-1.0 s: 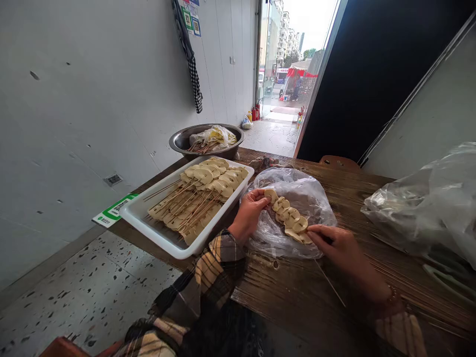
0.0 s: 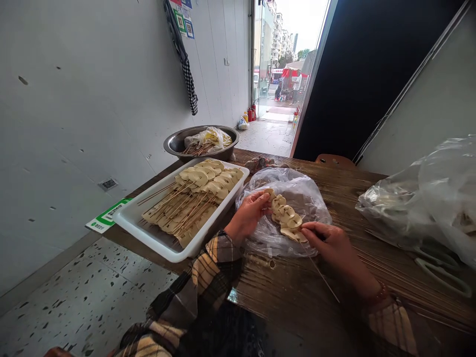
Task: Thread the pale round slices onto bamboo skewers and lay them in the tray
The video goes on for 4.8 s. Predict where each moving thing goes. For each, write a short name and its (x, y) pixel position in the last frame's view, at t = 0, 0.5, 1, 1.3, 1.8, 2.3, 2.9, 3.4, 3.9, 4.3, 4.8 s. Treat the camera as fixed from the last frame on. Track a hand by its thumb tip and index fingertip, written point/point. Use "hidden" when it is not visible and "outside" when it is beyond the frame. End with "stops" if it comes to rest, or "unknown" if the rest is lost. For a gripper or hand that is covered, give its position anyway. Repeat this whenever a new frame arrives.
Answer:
left hand: (271, 195)/(273, 195) (274, 195)/(276, 196) (279, 198)/(280, 197) (279, 199)/(280, 199) (290, 204)/(289, 204) (269, 190)/(270, 191) (278, 195)/(278, 198) (289, 203)/(289, 201) (293, 207)/(287, 202) (299, 213)/(293, 208) (288, 201)/(282, 197)

